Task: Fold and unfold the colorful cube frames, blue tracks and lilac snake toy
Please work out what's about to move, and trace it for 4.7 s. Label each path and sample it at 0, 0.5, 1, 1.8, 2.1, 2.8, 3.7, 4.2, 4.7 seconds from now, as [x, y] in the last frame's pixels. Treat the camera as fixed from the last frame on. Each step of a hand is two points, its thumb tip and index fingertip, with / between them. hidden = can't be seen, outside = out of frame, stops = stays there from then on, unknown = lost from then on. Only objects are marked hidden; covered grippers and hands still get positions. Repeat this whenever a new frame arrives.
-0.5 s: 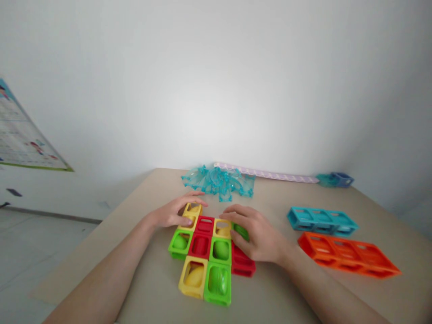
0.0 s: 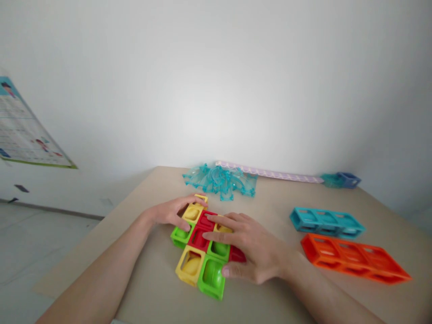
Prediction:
yellow cube frame: [200, 201] [197, 204] [197, 207] [195, 211] [190, 215] [188, 214] [188, 214] [188, 214] [180, 210]
yellow cube frame: [192, 213] [191, 216] [189, 219] [186, 227] [183, 232] [180, 228] [181, 228] [181, 228] [175, 221]
green cube frame: [182, 234] [181, 234] [178, 240] [177, 250] [174, 260] [171, 254] [171, 254] [171, 254] [166, 245]
red cube frame: [208, 220] [207, 221] [206, 224] [211, 215] [205, 218] [203, 215] [202, 215] [203, 214] [196, 208]
red cube frame: [200, 238] [199, 238] [201, 244] [204, 232] [201, 237] [199, 232] [198, 232] [198, 231] [192, 222]
yellow cube frame: [190, 265] [189, 265] [195, 275] [197, 257] [196, 264] [193, 259] [192, 259] [193, 258] [187, 247]
yellow cube frame: [223, 229] [225, 227] [225, 227] [228, 220] [223, 220] [220, 216] [220, 217] [220, 216] [211, 209]
green cube frame: [219, 248] [219, 248] [223, 252] [224, 237] [222, 240] [218, 235] [218, 235] [218, 235] [210, 225]
green cube frame: [213, 276] [211, 278] [219, 284] [219, 267] [220, 271] [214, 264] [215, 264] [216, 264] [208, 250]
green cube frame: hidden hidden hidden [243, 226] [241, 222] [238, 217] [236, 219] [237, 220] [228, 210]
red cube frame: [238, 256] [236, 256] [241, 256] [243, 252] [244, 249] hidden [238, 244] [239, 243] [228, 230]
left hand: [189, 232]/[207, 207] [191, 228]/[206, 196] [187, 234]/[207, 202] [197, 225]/[211, 206] [199, 216]/[205, 211] [199, 208]/[201, 210] [198, 208]/[202, 210] [198, 208]/[202, 211] [194, 204]/[194, 209]
right hand: [224, 277]/[204, 235] [223, 278]/[205, 236] [226, 280]/[208, 240] [232, 228]/[221, 211] [238, 219]/[229, 212] [213, 280]/[203, 250] [242, 214]/[235, 218] [244, 214]/[238, 217] [228, 224]/[244, 242]

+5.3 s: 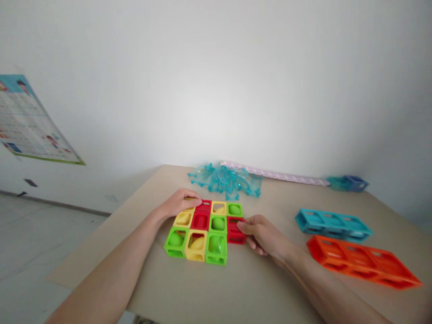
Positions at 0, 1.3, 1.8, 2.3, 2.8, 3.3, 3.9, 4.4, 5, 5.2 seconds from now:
yellow cube frame: [189, 209] [209, 220] stops
yellow cube frame: [184, 220] [199, 236] stops
green cube frame: [176, 242] [187, 260] stops
red cube frame: [204, 207] [223, 225] [225, 224] [222, 222] [231, 215] [240, 209] [238, 216] [226, 195] [231, 200] [229, 199]
red cube frame: [200, 221] [217, 245] [217, 245] [217, 245] [217, 245] [217, 245] [217, 245] [217, 245] [217, 241] [222, 230]
yellow cube frame: [196, 245] [207, 274] stops
yellow cube frame: [219, 208] [241, 236] stops
green cube frame: [218, 224] [238, 258] stops
green cube frame: [217, 248] [231, 290] stops
green cube frame: [235, 210] [262, 254] stops
red cube frame: [236, 230] [224, 207] [218, 197] [216, 197] [214, 191] [220, 203] [219, 213] [207, 196] [212, 199] [210, 199]
left hand: [202, 203]/[201, 208] [222, 213]/[224, 199] [216, 197]/[216, 191] [214, 196]/[215, 190] [214, 197]/[207, 178] [217, 211]/[220, 193] [221, 225]/[219, 204] [215, 200]/[206, 190] [219, 205]/[212, 192] [219, 206]/[212, 192]
right hand: [236, 224]/[250, 244] [230, 216]/[233, 204] [220, 230]/[231, 227] [223, 229]/[231, 230] [238, 207]/[241, 214] [248, 202]/[247, 207] [240, 208]/[233, 211] [221, 235]/[227, 227] [216, 253]/[226, 244] [221, 248]/[231, 239]

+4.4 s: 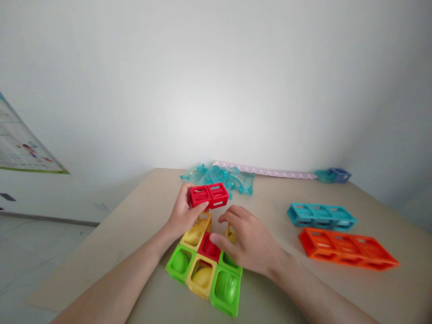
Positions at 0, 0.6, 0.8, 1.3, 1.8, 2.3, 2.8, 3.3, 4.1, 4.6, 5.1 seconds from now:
red cube frame: [218, 195] [223, 199] [221, 198] [216, 193] [221, 210] [222, 215] [225, 209] [304, 187] [307, 194] [309, 195] [315, 202]
red cube frame: [209, 248] [211, 242] [214, 231] [247, 195] [243, 213] [245, 218] [245, 211] [321, 187] [327, 194] [328, 197] [336, 204]
red cube frame: [199, 197] [204, 200] [202, 200] [196, 196] [200, 207] [200, 213] [204, 208] [289, 187] [290, 193] [291, 195] [296, 202]
row of blue cube frames: [321, 216] [321, 216] [321, 216] [321, 216] [321, 216] [321, 216] [321, 216] [321, 216] [317, 216] [320, 217] [330, 228]
row of orange cube frames: [347, 248] [347, 248] [347, 248] [347, 248] [347, 248] [347, 248] [347, 248] [347, 248] [347, 248] [345, 251] [363, 271]
left hand: [207, 201]/[198, 191] [211, 206]/[204, 192] [211, 206]/[204, 193] [205, 203]/[194, 188] [212, 224]/[208, 200] [211, 228]/[213, 203] [212, 225]/[212, 191] [200, 203]/[203, 185] [200, 205]/[205, 189] stops
right hand: [214, 236]/[220, 227] [210, 255]/[219, 244] [214, 249]/[224, 239] [242, 205]/[257, 207] [229, 226]/[234, 197] [231, 231]/[230, 208] [235, 219]/[231, 199] [316, 192]/[310, 180] [306, 201]/[299, 188] [306, 212]/[300, 195] [318, 223]/[307, 203]

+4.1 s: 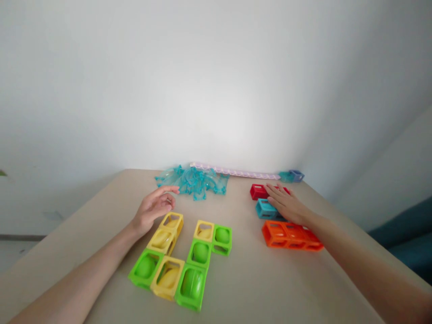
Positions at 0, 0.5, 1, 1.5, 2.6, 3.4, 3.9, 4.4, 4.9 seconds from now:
yellow cube frame: [172, 223] [172, 223] [172, 223] [172, 223] [161, 216] stops
yellow cube frame: [162, 240] [162, 240] [162, 240] [162, 240] [157, 230] [157, 226] [158, 226] [158, 224] hidden
green cube frame: [145, 269] [145, 269] [145, 269] [145, 269] [152, 257] [144, 254] [141, 253] [139, 253] [137, 251]
red cube frame: [284, 192] [284, 194] [289, 199] stops
yellow cube frame: [167, 277] [167, 277] [167, 277] [167, 277] [177, 255] [166, 254] [164, 253] [163, 251] [166, 239]
yellow cube frame: [204, 231] [204, 231] [204, 231] [204, 231] [198, 212] [193, 215] [191, 217] [190, 218] [194, 215]
green cube frame: [199, 253] [199, 253] [199, 253] [199, 253] [199, 229] [192, 232] [190, 231] [194, 234] [202, 232]
green cube frame: [191, 286] [191, 286] [191, 286] [191, 286] [199, 255] [189, 255] [186, 255] [183, 258] [183, 246]
green cube frame: [222, 239] [222, 239] [222, 239] [222, 239] [214, 224] hidden hidden hidden hidden
row of blue cube frames: [275, 211] [278, 211] [285, 220] [291, 219] stops
row of orange cube frames: [293, 237] [293, 237] [304, 252] [310, 250] stops
left hand: [171, 206]/[177, 190] [171, 207]/[177, 191] [172, 209]/[178, 192] [174, 208]/[181, 199] [172, 207]/[178, 207] [173, 247]/[190, 206] [172, 242]/[191, 208] [170, 238]/[189, 208] [165, 229]/[184, 218]
right hand: [269, 198]/[264, 187] [268, 207]/[265, 193] [276, 217]/[269, 200] [254, 223]/[249, 199] [209, 225]/[195, 214] [204, 254]/[184, 226] [196, 255]/[182, 227] [195, 255]/[187, 231] [196, 244]/[196, 235]

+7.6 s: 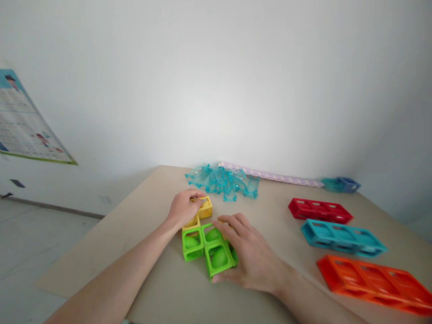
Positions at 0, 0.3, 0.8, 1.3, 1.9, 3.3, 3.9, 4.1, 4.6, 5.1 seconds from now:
green cube frame: [193, 244] [197, 257] [194, 258] stops
yellow cube frame: [205, 207] [211, 211] [211, 211] [212, 196] [222, 209] [220, 195] [218, 204] [221, 210] [221, 207] [219, 207]
yellow cube frame: hidden hidden [230, 226] [231, 227] [236, 228] [238, 216] [238, 216] [240, 216] stops
green cube frame: [219, 259] [217, 251] [216, 253] stops
green cube frame: [212, 235] [214, 226] stops
left hand: [201, 201]/[206, 197] [209, 205]/[214, 204] [210, 209]/[212, 213] [207, 197]/[205, 197] [217, 210]/[214, 209] [215, 209]/[217, 188] [213, 203]/[215, 195] [213, 214]/[219, 193] [214, 221]/[219, 195] [208, 207]/[217, 191]
right hand: [213, 288]/[211, 226] [213, 267]/[213, 218] [235, 268]/[222, 217] [235, 238]/[227, 212] [230, 231]/[236, 225] [235, 226]/[242, 227] [236, 226]/[240, 228] [238, 224]/[240, 225] [239, 222]/[242, 216] [232, 230]/[242, 198]

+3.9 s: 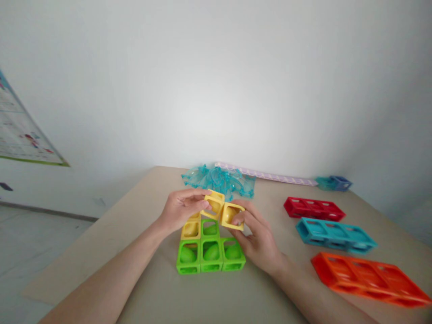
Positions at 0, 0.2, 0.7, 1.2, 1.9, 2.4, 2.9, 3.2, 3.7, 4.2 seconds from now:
yellow cube frame: [194, 216] [194, 216] [194, 216] [194, 216] [194, 216] [194, 216] [194, 216] [190, 211] [196, 213] [183, 204]
green cube frame: [188, 257] [188, 257] [188, 257] [188, 257] [188, 257] [188, 257] [188, 257] [196, 249] [190, 259] [195, 255]
yellow cube frame: [213, 204] [216, 210] [217, 207] [214, 207] [207, 218] [184, 191] [200, 200] [190, 193] [196, 193] [174, 185]
yellow cube frame: [233, 216] [235, 215] [237, 214] [237, 214] [230, 222] [202, 184] [216, 196] [205, 185] [210, 187] [180, 171]
green cube frame: [211, 255] [211, 255] [211, 255] [211, 255] [211, 255] [211, 255] [214, 255] [220, 242] [211, 256] [218, 255]
green cube frame: [210, 229] [210, 229] [210, 229] [210, 229] [210, 230] [210, 230] [213, 229] [221, 221] [212, 232] [218, 229]
green cube frame: [234, 254] [234, 254] [234, 254] [234, 254] [234, 254] [233, 250] [233, 253] [238, 245] [239, 250] [241, 256]
left hand: [208, 203]/[211, 195] [208, 214]/[215, 193] [209, 221]/[214, 195] [203, 207]/[212, 191] [217, 239]/[223, 208] [196, 190]/[193, 175] [211, 201]/[210, 189] [204, 191]/[200, 183] [206, 187]/[203, 186] [172, 173]/[179, 175]
right hand: [232, 226]/[235, 228] [234, 223]/[235, 224] [234, 222]/[237, 216] [228, 230]/[237, 198] [221, 233]/[226, 220] [222, 262]/[213, 225] [219, 274]/[214, 239] [224, 258]/[221, 230] [211, 275]/[191, 251] [235, 226]/[224, 216]

